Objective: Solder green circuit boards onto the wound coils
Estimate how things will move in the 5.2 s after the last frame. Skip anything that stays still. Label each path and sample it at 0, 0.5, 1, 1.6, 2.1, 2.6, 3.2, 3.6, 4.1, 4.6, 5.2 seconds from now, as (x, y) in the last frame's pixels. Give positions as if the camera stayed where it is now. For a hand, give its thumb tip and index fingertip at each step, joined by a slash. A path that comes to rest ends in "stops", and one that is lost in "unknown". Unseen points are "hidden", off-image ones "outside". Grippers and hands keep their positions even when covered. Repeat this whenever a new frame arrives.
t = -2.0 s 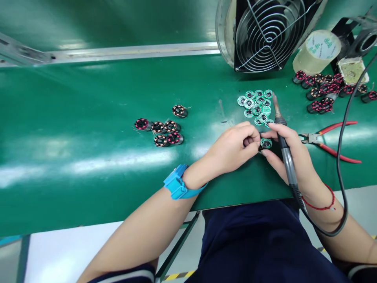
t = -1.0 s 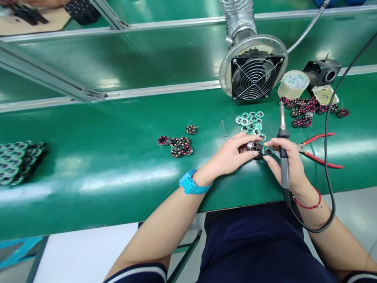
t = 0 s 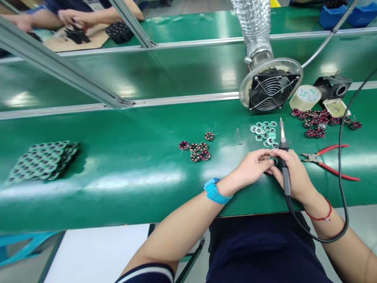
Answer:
soldering iron: (285, 165) (291, 165) (291, 167) (298, 160) (290, 164) (285, 168) (289, 167) (293, 161) (292, 161) (284, 164) (295, 161)
wound coil with green circuit board: (273, 161) (233, 130) stops
wound coil: (209, 137) (221, 137) (234, 137) (279, 157) (276, 160) (270, 166) (272, 161) (276, 158) (275, 159) stops
left hand: (274, 159)/(278, 156) (218, 129)/(220, 119) (238, 141)/(238, 137) (279, 160)/(271, 160) (271, 155)/(266, 163) (269, 161)/(264, 167) (264, 158)/(261, 161) (274, 160)/(268, 163) (268, 155)/(262, 162) (249, 139)/(248, 143) (250, 133)/(254, 129)
right hand: (272, 167)/(271, 151) (275, 171)/(276, 153) (276, 168)/(275, 153) (277, 166)/(287, 147) (273, 169)/(275, 152) (271, 174)/(270, 159) (273, 170)/(273, 156) (275, 168)/(280, 152) (275, 168)/(276, 153) (273, 162)/(271, 151) (287, 160)/(281, 145)

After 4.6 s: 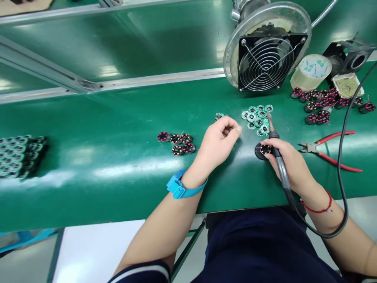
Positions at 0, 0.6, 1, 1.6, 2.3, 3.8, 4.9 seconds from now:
soldering iron: (279, 159) (293, 155) (297, 158) (286, 158) (290, 151) (281, 151) hidden
round green circuit board: hidden hidden (254, 135) (262, 143) (270, 152) (265, 146) (266, 148)
left hand: (239, 130)/(237, 134) (242, 121)/(247, 116) (256, 132)/(255, 132) (271, 151)/(269, 139) (262, 153)/(265, 146) (261, 149)/(262, 151) (257, 149)/(258, 152)
right hand: (267, 156)/(264, 144) (283, 153)/(277, 136) (279, 156)/(279, 139) (268, 162)/(268, 146) (271, 159)/(277, 133) (268, 151)/(264, 133) unknown

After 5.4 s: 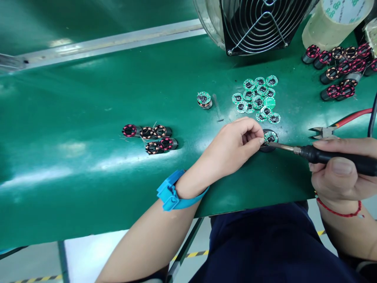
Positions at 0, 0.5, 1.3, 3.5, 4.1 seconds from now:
soldering iron: hidden hidden (291, 151) (336, 146) (288, 149)

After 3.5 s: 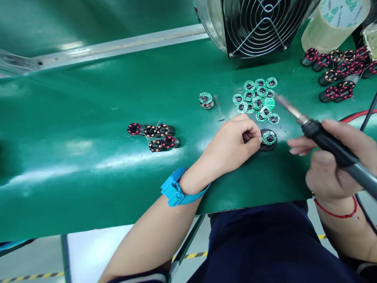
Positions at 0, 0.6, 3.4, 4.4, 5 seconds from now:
soldering iron: (331, 145) (286, 148) (332, 148) (298, 149) (318, 151)
wound coil: (268, 141) (267, 143) (271, 140) (268, 142) (273, 135)
round green circuit board: (269, 138) (269, 140) (272, 138) (278, 143) (300, 142)
left hand: (254, 140)/(258, 145) (253, 139)/(257, 143) (256, 140)/(258, 147) (270, 147)/(278, 136) (277, 143)/(279, 127)
right hand: (304, 150)/(319, 117) (269, 146)/(262, 129) (306, 158)/(314, 125) (274, 149)/(279, 128) (284, 151)/(300, 131)

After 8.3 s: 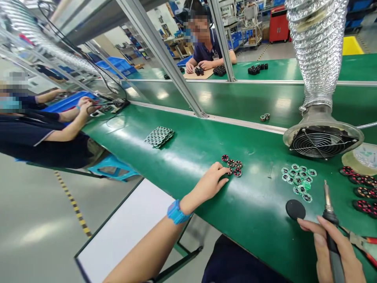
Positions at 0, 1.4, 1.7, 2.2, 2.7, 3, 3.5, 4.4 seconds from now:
soldering iron: (333, 240) (324, 223) (324, 225) (332, 225) (331, 222) (324, 223) (328, 226) outside
wound coil: (230, 171) (309, 211) (305, 210) (312, 212) (312, 212) (307, 212) (297, 205) (292, 211)
left hand: (226, 180)/(231, 176) (291, 199)/(290, 203) (304, 208)/(296, 203) (294, 192)/(288, 194) (296, 196)/(290, 198) (303, 207)/(296, 207) (302, 205)/(300, 202) (307, 221)/(303, 225)
right hand: (315, 236)/(312, 219) (301, 217)/(308, 200) (299, 216)/(307, 199) (302, 218)/(321, 204) (300, 215)/(319, 202) (296, 214)/(313, 202) (297, 225)/(309, 203) (348, 253)/(365, 235)

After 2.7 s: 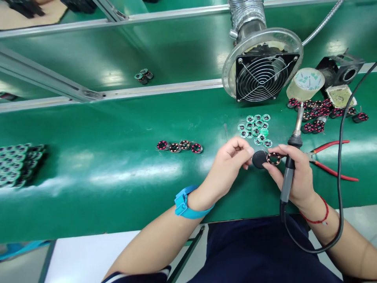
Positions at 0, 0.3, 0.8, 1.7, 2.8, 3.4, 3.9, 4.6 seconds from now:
soldering iron: (291, 159) (286, 163) (289, 163) (332, 163) (311, 176) (309, 174) (311, 174) (310, 177)
red-handled cutting pliers: (322, 159) (322, 159) (322, 159) (311, 166) (295, 175) (292, 172) (295, 172) (293, 176)
wound coil: (274, 159) (270, 161) (260, 158) (257, 167) hidden (260, 184) (261, 183) (256, 173)
left hand: (257, 151)/(252, 156) (265, 158)/(259, 161) (264, 156)/(262, 154) (272, 169)/(270, 175) (273, 174)/(276, 185) (271, 170)/(279, 186) (271, 170)/(278, 184) (273, 175)/(272, 182)
right hand: (265, 166)/(278, 146) (262, 168)/(272, 149) (265, 176)/(269, 151) (304, 172)/(313, 153) (295, 177)/(293, 166) stops

